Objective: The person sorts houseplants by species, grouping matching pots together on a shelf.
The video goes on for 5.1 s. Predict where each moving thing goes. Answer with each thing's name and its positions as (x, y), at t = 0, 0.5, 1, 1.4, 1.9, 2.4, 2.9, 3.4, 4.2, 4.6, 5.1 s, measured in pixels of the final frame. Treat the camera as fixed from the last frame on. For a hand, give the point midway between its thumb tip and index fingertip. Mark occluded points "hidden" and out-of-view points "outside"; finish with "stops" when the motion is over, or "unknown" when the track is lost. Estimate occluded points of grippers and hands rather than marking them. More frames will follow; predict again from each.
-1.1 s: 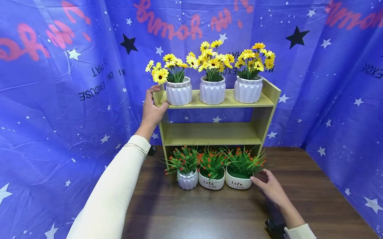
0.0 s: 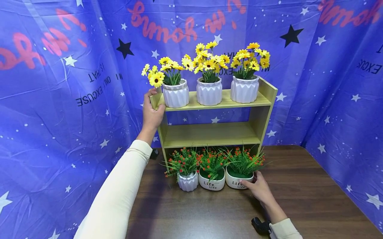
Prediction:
wide white "Life" pot with orange-flowered grass: (240, 174) (240, 174) (246, 172) (251, 163) (253, 147) (246, 138) (243, 133) (240, 129) (237, 125) stops
right hand: (246, 176) (247, 176) (254, 174) (260, 165) (263, 151) (255, 139) (251, 134) (247, 130) (243, 125) (243, 124) (251, 130)

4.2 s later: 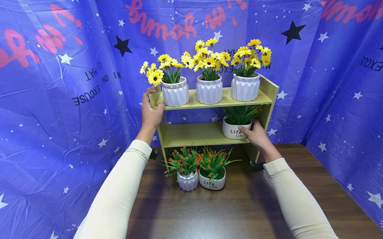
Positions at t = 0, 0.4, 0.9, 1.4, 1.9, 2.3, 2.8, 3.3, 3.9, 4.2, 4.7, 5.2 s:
white "Life" pot with orange-flowered grass: (212, 173) (212, 173) (212, 173) (212, 173) (212, 173) (212, 172) (212, 171) (214, 171) (216, 165) (217, 160) (219, 149) (218, 140)
right hand: (244, 124) (243, 122) (252, 129) (248, 157) (226, 173) (220, 174) (219, 173) (221, 173) (225, 167) (226, 163) (230, 152) (228, 142)

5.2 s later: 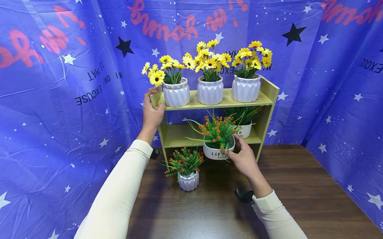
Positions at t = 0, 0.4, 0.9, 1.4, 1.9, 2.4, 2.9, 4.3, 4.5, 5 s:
white "Life" pot with orange-flowered grass: (218, 140) (215, 137) (210, 132) (208, 129) (206, 127) stops
right hand: (229, 143) (224, 138) (218, 132) (214, 128) (213, 124) (215, 123) (219, 140) (191, 175) stops

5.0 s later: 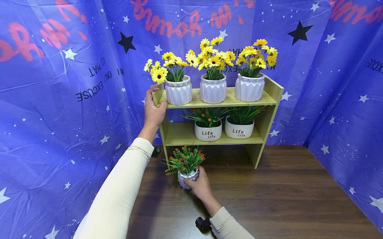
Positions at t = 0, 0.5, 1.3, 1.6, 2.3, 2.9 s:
ribbed white pot with orange-flowered plant: (187, 171) (188, 171) (186, 169) (187, 164) (186, 147) (183, 136)
right hand: (190, 175) (190, 175) (188, 173) (189, 168) (189, 151) (185, 140)

